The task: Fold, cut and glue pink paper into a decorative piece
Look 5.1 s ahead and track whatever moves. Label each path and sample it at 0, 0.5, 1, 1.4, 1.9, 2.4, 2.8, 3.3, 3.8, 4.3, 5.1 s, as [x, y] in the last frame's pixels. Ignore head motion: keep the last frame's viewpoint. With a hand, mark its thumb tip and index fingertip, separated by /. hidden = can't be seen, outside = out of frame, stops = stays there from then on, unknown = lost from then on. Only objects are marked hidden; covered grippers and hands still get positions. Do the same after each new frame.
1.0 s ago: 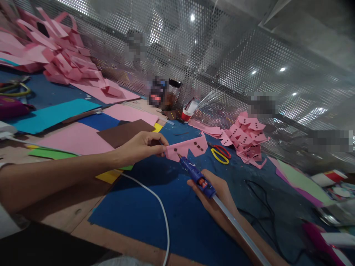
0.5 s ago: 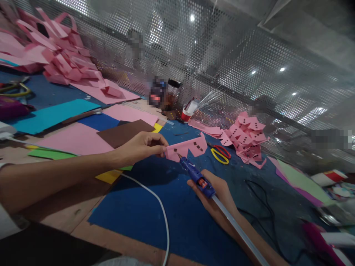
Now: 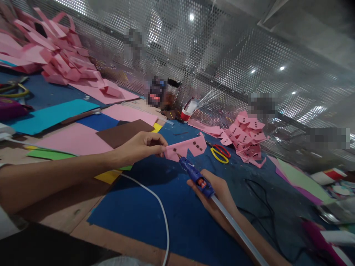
pink paper glasses with dark dots: [186, 146] [186, 146] [186, 146] [186, 145] [186, 145] [180, 134] [177, 129] [177, 130] [180, 133] [185, 143] [186, 145]
blue hot glue gun: [197, 178] [197, 178] [197, 179] [198, 178] [198, 179] [203, 171] [191, 176] [189, 176] [203, 176] [200, 180] [197, 182]
left hand: [170, 150]/[168, 152] [170, 150]/[167, 152] [170, 150]/[167, 152] [170, 149]/[167, 151] [169, 149]/[167, 150] [164, 139]/[164, 141] [162, 136]/[162, 137] [162, 136]/[162, 137] [164, 139]/[164, 140] [168, 145]/[167, 147] [168, 148]/[167, 150]
right hand: [192, 183]/[200, 189] [193, 183]/[200, 189] [198, 185]/[199, 189] [199, 186]/[199, 188] [196, 184]/[201, 190] [192, 179]/[192, 185] [184, 185]/[189, 193] [182, 185]/[189, 195] [190, 183]/[193, 190] [195, 185]/[198, 186] [201, 189]/[195, 186]

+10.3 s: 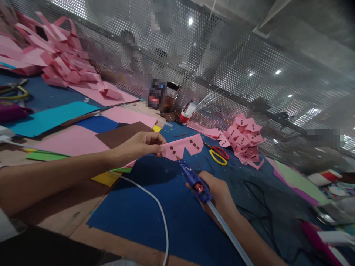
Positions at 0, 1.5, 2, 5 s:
pink paper glasses with dark dots: [183, 146] [182, 145] [182, 145] [155, 110]
blue hot glue gun: [196, 183] [196, 183] [196, 183] [189, 153]
left hand: [169, 151]/[166, 150] [169, 150]/[166, 150] [168, 150]/[166, 150] [147, 116]/[141, 117]
right hand: [196, 188]/[196, 188] [197, 188]/[196, 189] [198, 189]/[196, 190] [184, 160]/[188, 166]

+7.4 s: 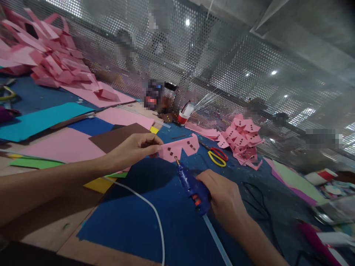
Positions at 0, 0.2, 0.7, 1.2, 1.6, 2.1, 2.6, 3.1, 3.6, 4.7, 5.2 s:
blue hot glue gun: [195, 190] [194, 190] [193, 188] [192, 186] [192, 186] [193, 185] [194, 186] [192, 184] [198, 186] [205, 177] [204, 174]
right hand: [199, 187]/[196, 186] [207, 185]/[198, 184] [204, 179]/[202, 183] [205, 175]/[203, 180] [205, 176]/[204, 181] [206, 174]/[204, 180] [204, 177]/[201, 180] [202, 177]/[199, 179] [209, 180]/[200, 179] [210, 182]/[207, 175] [211, 182]/[206, 174]

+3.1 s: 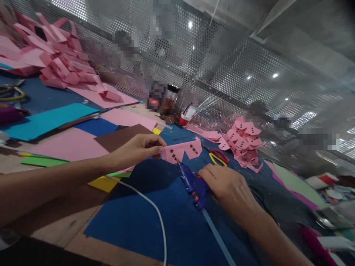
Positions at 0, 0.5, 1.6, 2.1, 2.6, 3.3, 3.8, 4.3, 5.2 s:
blue hot glue gun: [194, 185] [200, 187] [205, 177] [204, 174] [207, 174] [214, 172] [223, 168] [260, 177] [257, 179]
left hand: [166, 149]/[166, 152] [165, 150]/[165, 153] [164, 146]/[163, 146] [162, 145]/[162, 147] [162, 147]/[164, 148] [161, 147]/[164, 150] [163, 146]/[162, 144] [163, 147]/[162, 144] [166, 151]/[165, 149]
right hand: [204, 179]/[201, 180] [211, 182]/[202, 180] [212, 183]/[208, 176] [212, 184]/[208, 175] [215, 182]/[209, 175] [221, 183]/[214, 171] [227, 178]/[228, 168] [261, 185]/[266, 178] [255, 181]/[260, 179]

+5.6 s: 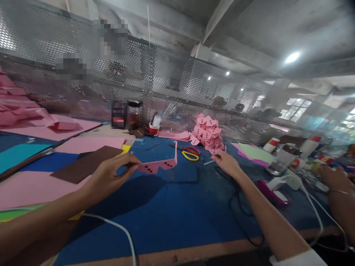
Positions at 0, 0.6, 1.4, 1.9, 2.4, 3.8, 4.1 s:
pink paper glasses with dark dots: [158, 166] [176, 177] [174, 180] [173, 181] [174, 184] [173, 177] [172, 175]
left hand: [138, 167]/[141, 166] [156, 173]/[161, 173] [154, 174]/[157, 175] [154, 173]/[157, 175] [154, 176]/[158, 177] [154, 174]/[156, 175] [153, 172]/[155, 172]
right hand: [212, 157]/[211, 157] [198, 153]/[191, 156] [199, 157]/[192, 158] [196, 159]/[192, 164] [194, 160]/[191, 167] [195, 157]/[192, 162] [196, 157]/[190, 154]

